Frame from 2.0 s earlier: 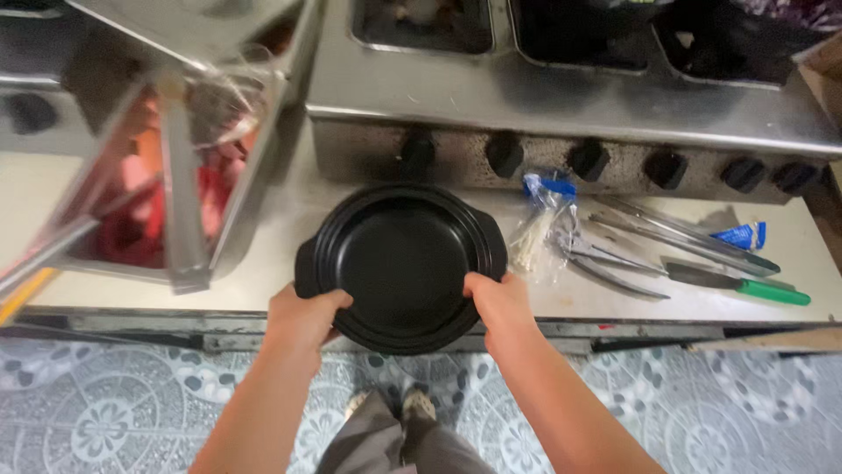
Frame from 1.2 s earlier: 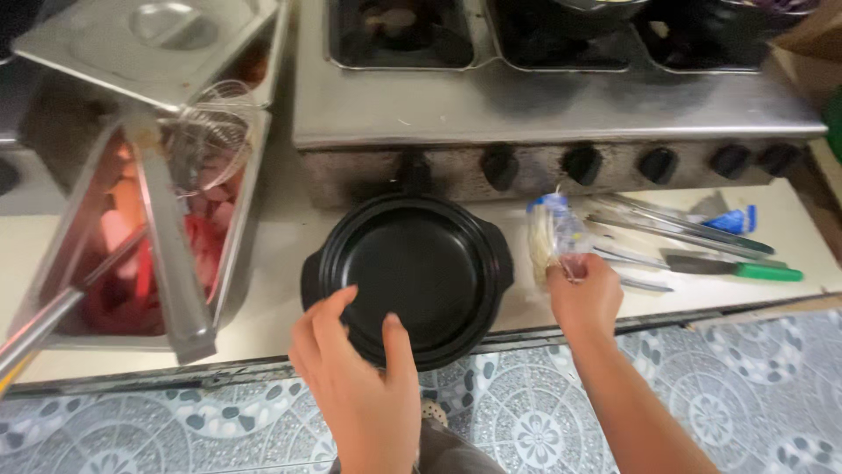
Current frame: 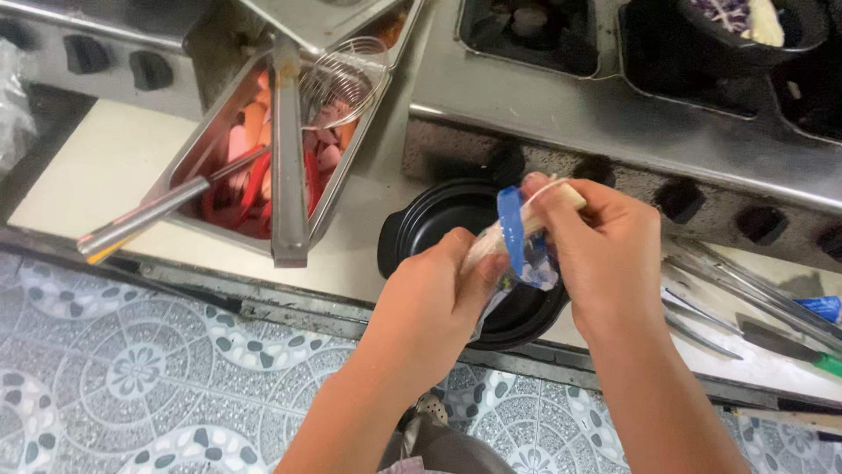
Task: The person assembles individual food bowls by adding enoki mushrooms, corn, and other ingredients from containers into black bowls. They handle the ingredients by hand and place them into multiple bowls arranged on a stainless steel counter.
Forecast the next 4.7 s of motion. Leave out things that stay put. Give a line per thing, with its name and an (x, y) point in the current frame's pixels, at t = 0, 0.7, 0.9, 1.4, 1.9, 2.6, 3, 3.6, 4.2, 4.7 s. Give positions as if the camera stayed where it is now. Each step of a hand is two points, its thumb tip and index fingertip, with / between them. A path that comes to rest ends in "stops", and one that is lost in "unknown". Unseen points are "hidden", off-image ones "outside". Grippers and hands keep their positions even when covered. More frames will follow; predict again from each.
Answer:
small clear wrapper with blue rim: (510, 261) (381, 303) (377, 301) (464, 298) (572, 276) outside outside outside hidden hidden
bunch of enoki mushrooms: (524, 221) (448, 236) (441, 230) (441, 230) (441, 230) (441, 230) hidden hidden hidden hidden
large clear plastic bag with label: (11, 105) (11, 105) (11, 105) (11, 105) (11, 105) (11, 105) (11, 105) (70, 100) outside outside
left hand: (498, 257)/(472, 278) (366, 287)/(366, 328) (365, 289)/(367, 327) (461, 286)/(457, 305) (547, 269)/(546, 263) outside/(12, 414) outside outside outside outside
right hand: (536, 186)/(524, 183) (493, 200)/(492, 215) (483, 230)/(480, 227) (500, 252)/(474, 242) (649, 244)/(654, 213) outside outside (73, 142)/(73, 110) outside outside

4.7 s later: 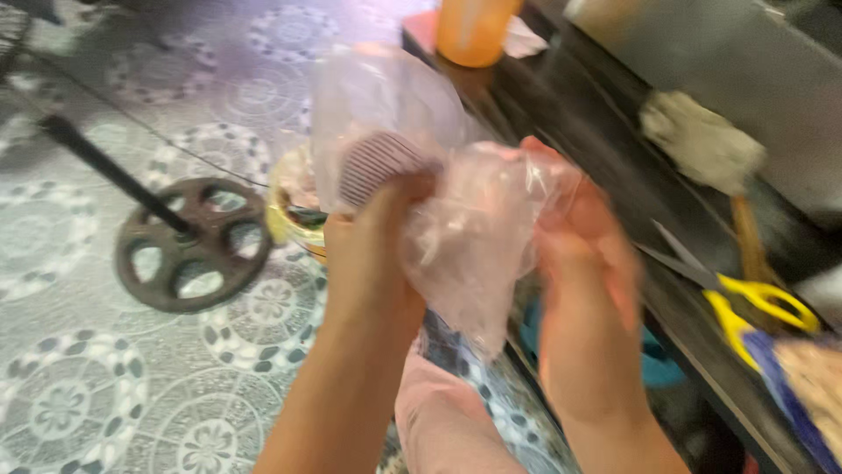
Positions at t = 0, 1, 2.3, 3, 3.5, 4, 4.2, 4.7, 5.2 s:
large clear plastic bag with label: (434, 198) (314, 193) (313, 216) (313, 216) hidden hidden hidden hidden hidden
blue and clear bag of seafood balls: (805, 395) (805, 395) (805, 395) (805, 395) (805, 395) outside outside hidden hidden
left hand: (428, 185)/(424, 163) (346, 236)/(335, 227) (338, 294)/(331, 291) (439, 311)/(440, 316) outside/(678, 430) outside/(788, 416) outside outside unknown
right hand: (536, 218)/(518, 172) (337, 260)/(341, 226) (345, 264)/(341, 253) (507, 362)/(494, 355) outside outside outside unknown

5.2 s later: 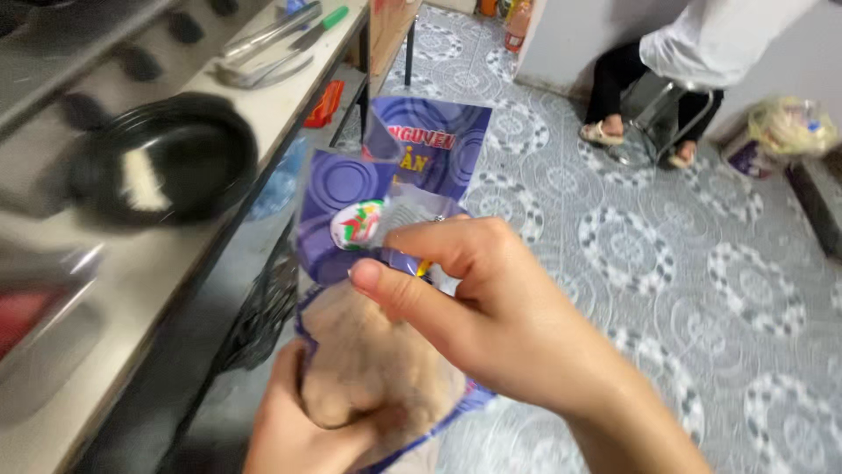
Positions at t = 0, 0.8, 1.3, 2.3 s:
blue and clear bag of seafood balls: (388, 296) outside (201, 33) (182, 63)
left hand: (402, 398)/(340, 319) (299, 65)/(292, 121) (202, 75)/(209, 132) (185, 107)/(188, 155)
right hand: (364, 275)/(393, 304) outside outside/(175, 7) (183, 94)/(164, 100)

